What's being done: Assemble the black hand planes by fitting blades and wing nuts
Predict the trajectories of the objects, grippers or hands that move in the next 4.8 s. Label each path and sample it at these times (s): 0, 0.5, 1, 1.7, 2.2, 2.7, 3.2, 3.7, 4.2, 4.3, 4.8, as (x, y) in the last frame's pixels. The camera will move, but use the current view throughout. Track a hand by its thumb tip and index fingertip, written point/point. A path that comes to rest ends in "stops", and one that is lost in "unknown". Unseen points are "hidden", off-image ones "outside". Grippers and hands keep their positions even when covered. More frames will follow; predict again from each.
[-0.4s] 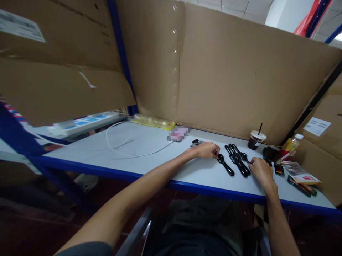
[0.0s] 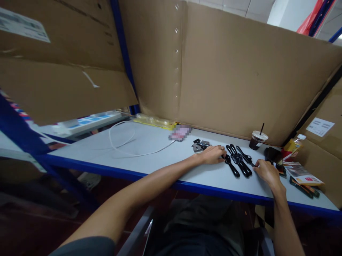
left hand: (223, 160)/(225, 159) (227, 165)/(229, 164) (229, 168)/(232, 167) (230, 162)/(226, 159) (227, 162)/(221, 165) (226, 159)/(226, 158) (226, 159)/(223, 159) (225, 159)/(224, 157) (225, 160)/(226, 160) stops
right hand: (256, 167)/(257, 168) (254, 166)/(254, 167) (255, 165)/(257, 169) (233, 170)/(233, 170) (229, 171)/(234, 175) (227, 165)/(229, 168) stops

